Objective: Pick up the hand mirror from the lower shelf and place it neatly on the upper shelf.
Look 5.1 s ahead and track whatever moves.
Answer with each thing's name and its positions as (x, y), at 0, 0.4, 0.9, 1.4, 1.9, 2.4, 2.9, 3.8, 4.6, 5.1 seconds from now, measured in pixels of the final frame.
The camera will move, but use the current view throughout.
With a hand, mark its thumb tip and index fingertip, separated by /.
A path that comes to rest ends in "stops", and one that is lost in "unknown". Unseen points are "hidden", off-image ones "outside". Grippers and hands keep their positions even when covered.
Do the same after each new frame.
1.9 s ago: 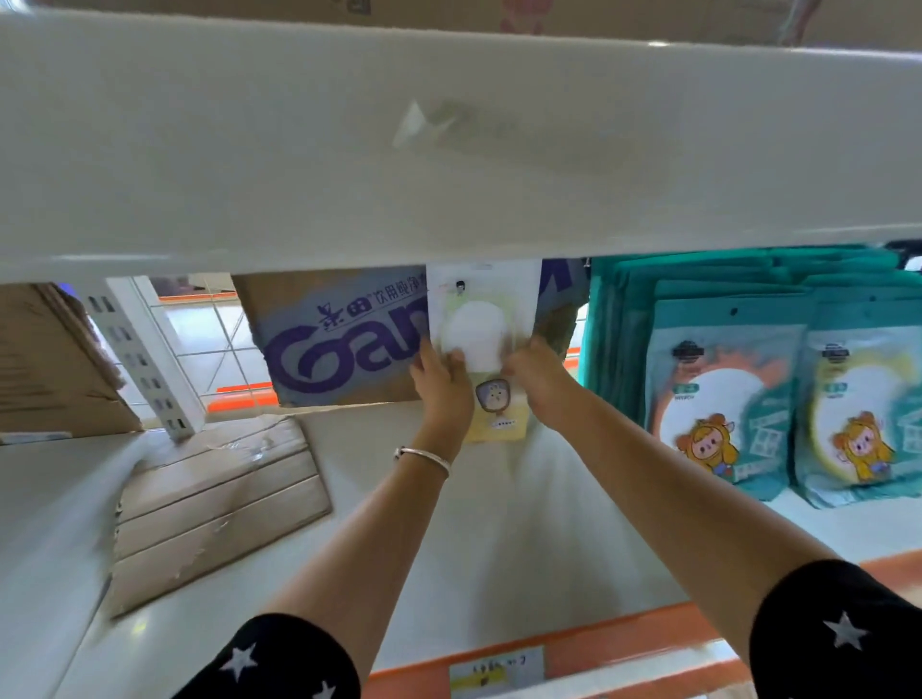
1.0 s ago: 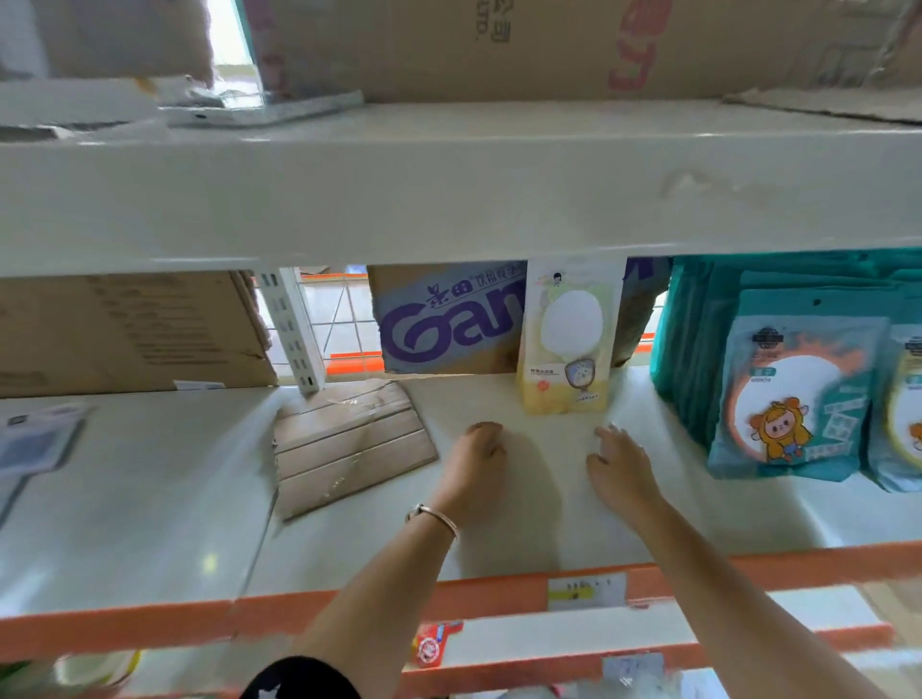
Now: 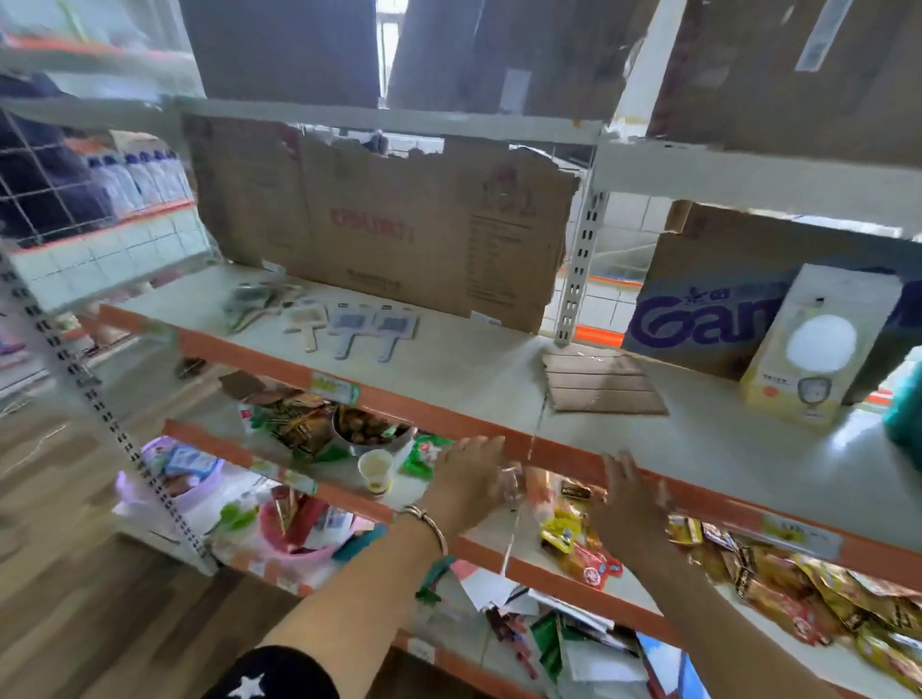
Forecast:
blue square hand mirror: (349, 323) (349, 323) (349, 323) (368, 332) (403, 319) (528, 338) (636, 413) (639, 394) (677, 374) (692, 359)
blue square hand mirror: (393, 326) (393, 326) (393, 326) (401, 325) (444, 325) (569, 360) (723, 440) (706, 369) (698, 352) hidden
left hand: (508, 468)/(501, 437) (354, 387)/(358, 360) (345, 346)/(339, 343) (353, 352)/(342, 357) (355, 322)/(361, 328) (474, 300)/(476, 316) (647, 351)/(643, 357) (654, 368)/(655, 365) (685, 355)/(679, 353) (697, 344)/(700, 345)
right hand: (596, 493)/(603, 452) (430, 391)/(437, 365) (383, 351)/(407, 365) (387, 351)/(405, 351) (461, 345)/(466, 346) (629, 325)/(616, 336) (752, 397)/(755, 407) (723, 354)/(721, 356) (711, 334)/(704, 334) (722, 336)/(715, 334)

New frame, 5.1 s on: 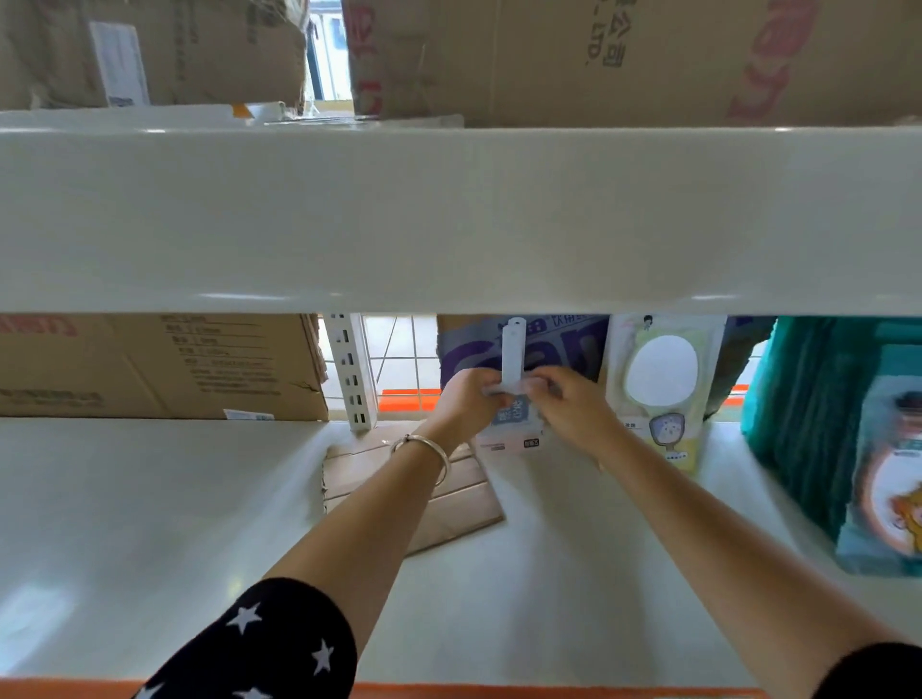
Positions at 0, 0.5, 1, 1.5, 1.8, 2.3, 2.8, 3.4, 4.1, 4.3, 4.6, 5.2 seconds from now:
cream square hand mirror: outside outside outside outside outside outside outside outside outside outside outside (134, 532)
left hand: (505, 398)/(510, 398) (471, 406)/(476, 395) (462, 475)/(475, 458) outside outside outside outside outside outside outside outside outside
right hand: (530, 384)/(524, 378) (538, 402)/(540, 372) (513, 496)/(520, 456) (473, 657)/(489, 595) outside outside outside outside outside outside outside (112, 620)/(113, 617)

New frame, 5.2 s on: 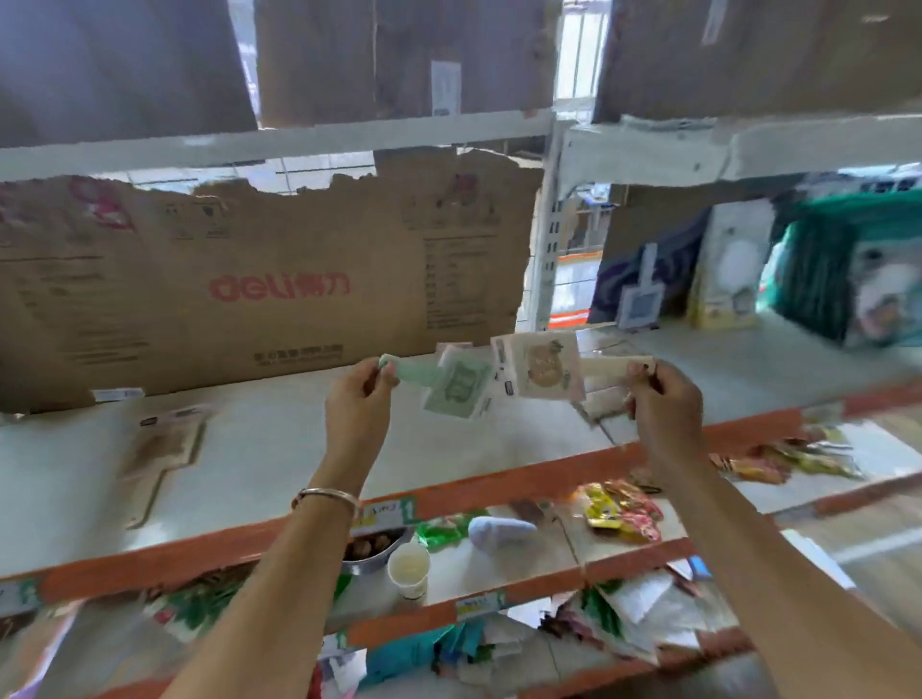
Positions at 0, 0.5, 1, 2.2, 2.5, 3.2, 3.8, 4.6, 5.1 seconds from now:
green square hand mirror: (457, 383) (681, 374) (687, 371) (657, 324) (642, 310) stops
cream square hand mirror: (545, 366) (800, 366) (742, 344) (637, 300) hidden hidden hidden hidden hidden
left hand: (389, 363)/(399, 378) (636, 346)/(640, 345) (680, 315)/(678, 324) (664, 310)/(660, 307) (646, 300)/(643, 289) (645, 377)/(635, 358) (657, 460)/(625, 450) (152, 511)/(153, 483) (68, 519)/(80, 495)
right hand: (634, 362)/(622, 368) outside/(906, 380) (778, 298)/(776, 305) (659, 285)/(657, 268) (688, 282)/(681, 271) (675, 382)/(661, 380) (667, 443)/(647, 431) (271, 449)/(250, 443) (161, 466)/(142, 472)

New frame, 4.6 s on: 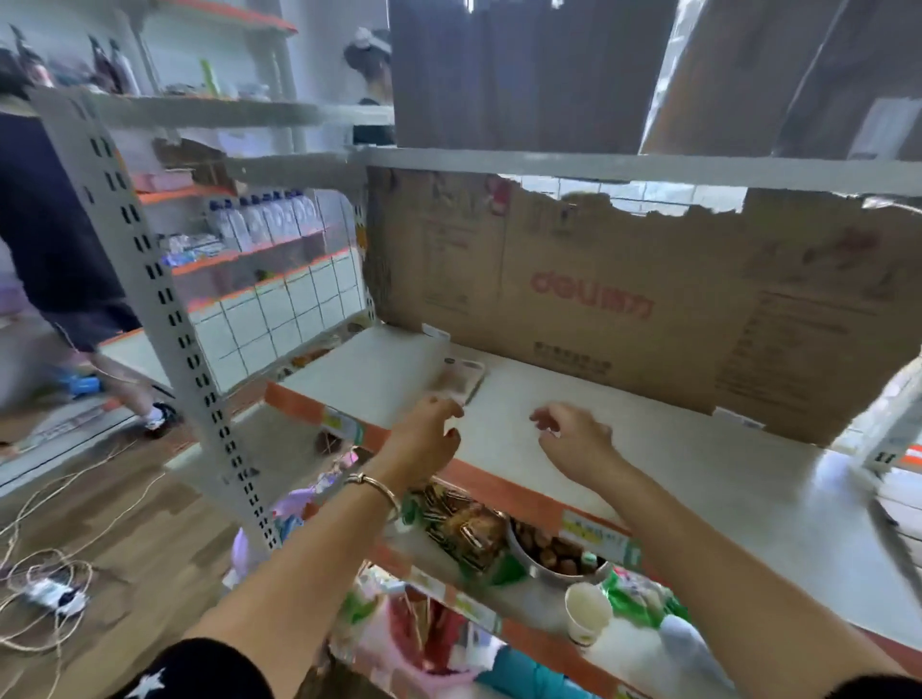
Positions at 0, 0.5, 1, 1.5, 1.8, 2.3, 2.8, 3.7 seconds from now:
cream square hand mirror: (455, 382) (455, 382) (460, 388) (516, 410) (661, 503) (722, 542) outside outside
left hand: (456, 428)/(461, 409) (401, 405)/(409, 393) (396, 411)/(407, 405) (481, 437)/(491, 438) (560, 472)/(553, 466) (582, 482)/(595, 470) outside outside
right hand: (546, 429)/(529, 416) (460, 399)/(446, 397) (439, 414)/(432, 405) (486, 449)/(481, 449) (559, 481)/(552, 465) (649, 493)/(640, 474) outside outside

